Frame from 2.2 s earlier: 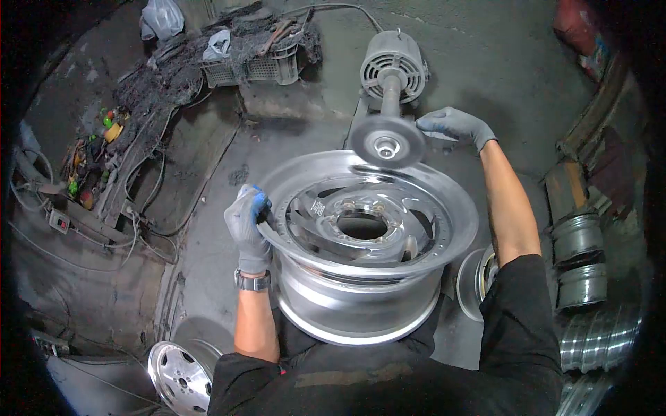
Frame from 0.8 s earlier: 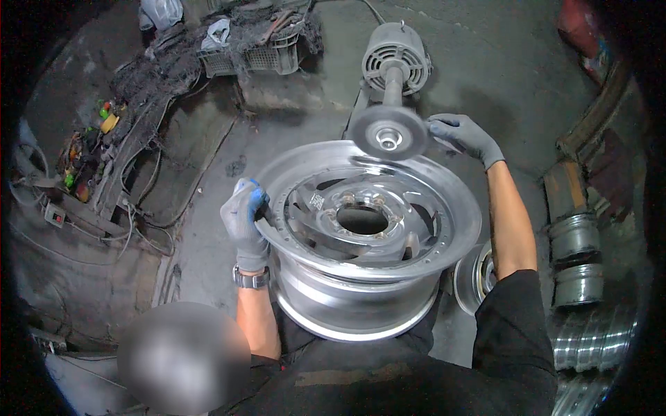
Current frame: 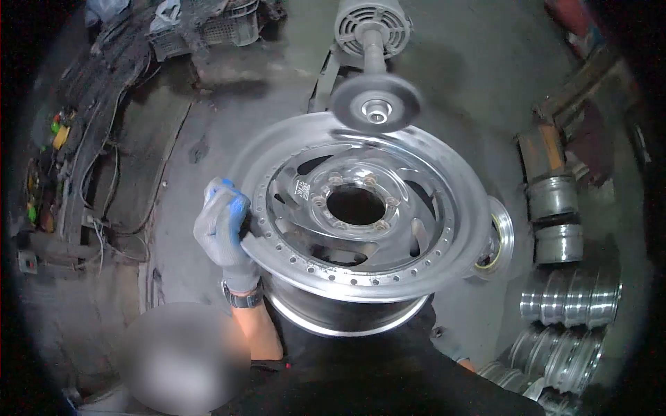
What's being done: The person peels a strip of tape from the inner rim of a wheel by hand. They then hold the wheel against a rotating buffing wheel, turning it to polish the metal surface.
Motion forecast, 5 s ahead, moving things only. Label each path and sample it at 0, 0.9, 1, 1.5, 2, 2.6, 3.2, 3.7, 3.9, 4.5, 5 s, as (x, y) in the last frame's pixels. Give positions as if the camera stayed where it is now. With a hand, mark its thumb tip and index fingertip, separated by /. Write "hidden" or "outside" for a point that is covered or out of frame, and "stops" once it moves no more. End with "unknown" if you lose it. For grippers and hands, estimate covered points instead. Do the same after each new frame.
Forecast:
silver metal wheel rim: (356, 205) (358, 208) (358, 208) (361, 207) (368, 208) (370, 207) (366, 207) (364, 204) stops
left hand: (243, 207)/(244, 214) (239, 207)/(245, 218) (238, 206)/(245, 218) (229, 204)/(244, 213) (223, 204)/(242, 206) (223, 208)/(242, 209) (220, 208)/(239, 211) (224, 212)/(242, 212) stops
right hand: (431, 329)/(432, 330) (474, 143)/(459, 143) (482, 142)/(461, 150) (490, 137)/(474, 153) (496, 138)/(477, 153) (496, 136)/(478, 150) (493, 134)/(477, 147) (493, 137)/(476, 151) (496, 140)/(478, 155) (489, 134)/(471, 147) (495, 139)/(476, 155)

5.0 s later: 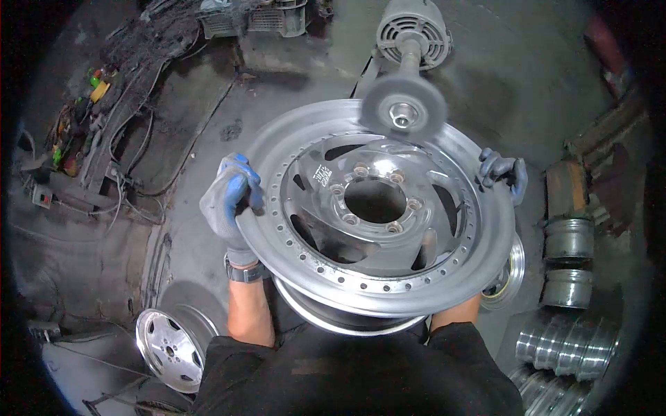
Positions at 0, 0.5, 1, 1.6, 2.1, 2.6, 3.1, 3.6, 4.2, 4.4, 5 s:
left hand: (240, 184)/(255, 188) (240, 191)/(258, 196) (245, 204)/(256, 212) (234, 177)/(248, 190) (227, 177)/(246, 190) (231, 183)/(246, 196) (231, 179)/(246, 192) (228, 181)/(248, 189) (228, 185)/(250, 195) (232, 191)/(249, 202) (229, 174)/(247, 188)
right hand: (522, 162)/(500, 175) (519, 157)/(500, 167) (507, 137)/(490, 152) (522, 165)/(503, 185) (522, 161)/(503, 176) (519, 156)/(502, 173) (524, 164)/(504, 179) (524, 159)/(505, 174) (519, 155)/(502, 172) (517, 151)/(500, 167) (526, 165)/(505, 180)

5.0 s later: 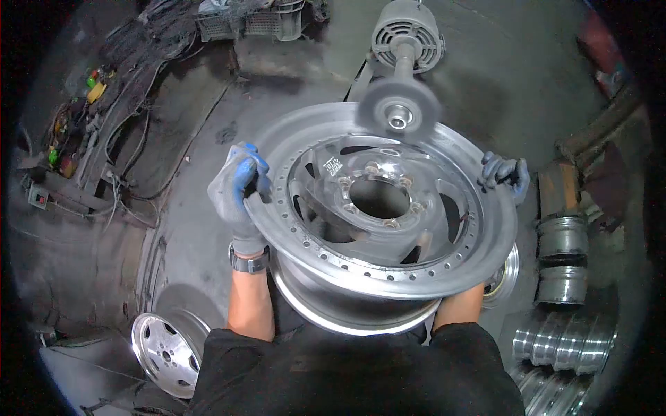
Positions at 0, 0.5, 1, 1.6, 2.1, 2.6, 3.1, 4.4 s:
left hand: (247, 165)/(263, 180) (256, 186)/(268, 204) (249, 176)/(262, 188) (240, 171)/(259, 177) (243, 178)/(260, 189) (245, 184)/(260, 198) (244, 179)/(259, 194) (259, 207)/(265, 217)
right hand: (523, 162)/(504, 176) (517, 152)/(501, 167) (513, 152)/(499, 173) (522, 161)/(504, 180) (520, 158)/(502, 173) (519, 156)/(502, 171) (523, 162)/(504, 176) (508, 142)/(492, 157)

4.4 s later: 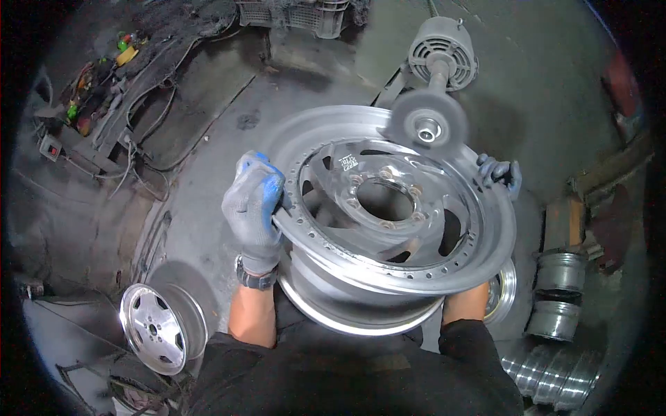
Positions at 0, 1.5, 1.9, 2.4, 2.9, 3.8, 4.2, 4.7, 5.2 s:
left hand: (276, 183)/(280, 195) (268, 172)/(278, 189) (270, 173)/(281, 187) (274, 177)/(276, 190) (275, 184)/(276, 194) (261, 164)/(265, 175) (264, 163)/(266, 178) (263, 165)/(267, 184) (265, 168)/(268, 185)
right hand: (517, 163)/(500, 176) (524, 181)/(506, 195) (525, 181)/(508, 195) (526, 180)/(509, 191) (525, 179)/(506, 190) (524, 181)/(505, 194) (526, 180)/(508, 191) stops

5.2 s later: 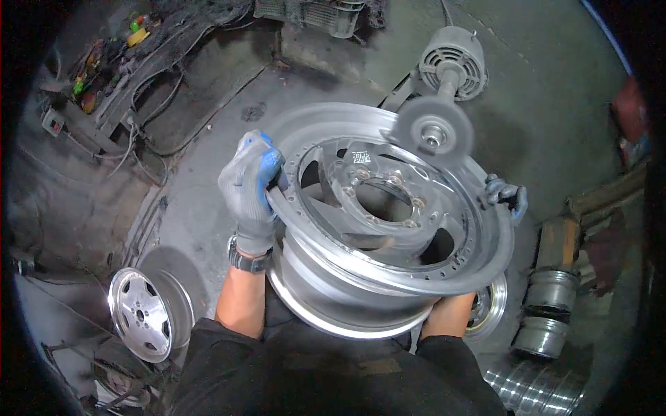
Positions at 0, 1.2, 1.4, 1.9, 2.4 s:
left hand: (274, 158)/(275, 175) (278, 170)/(283, 185) (276, 161)/(277, 180) (264, 142)/(275, 161) (266, 150)/(271, 167)
right hand: (526, 197)/(508, 200) (513, 172)/(497, 178) (515, 179)/(501, 192) (527, 197)/(508, 208) (525, 194)/(505, 200)

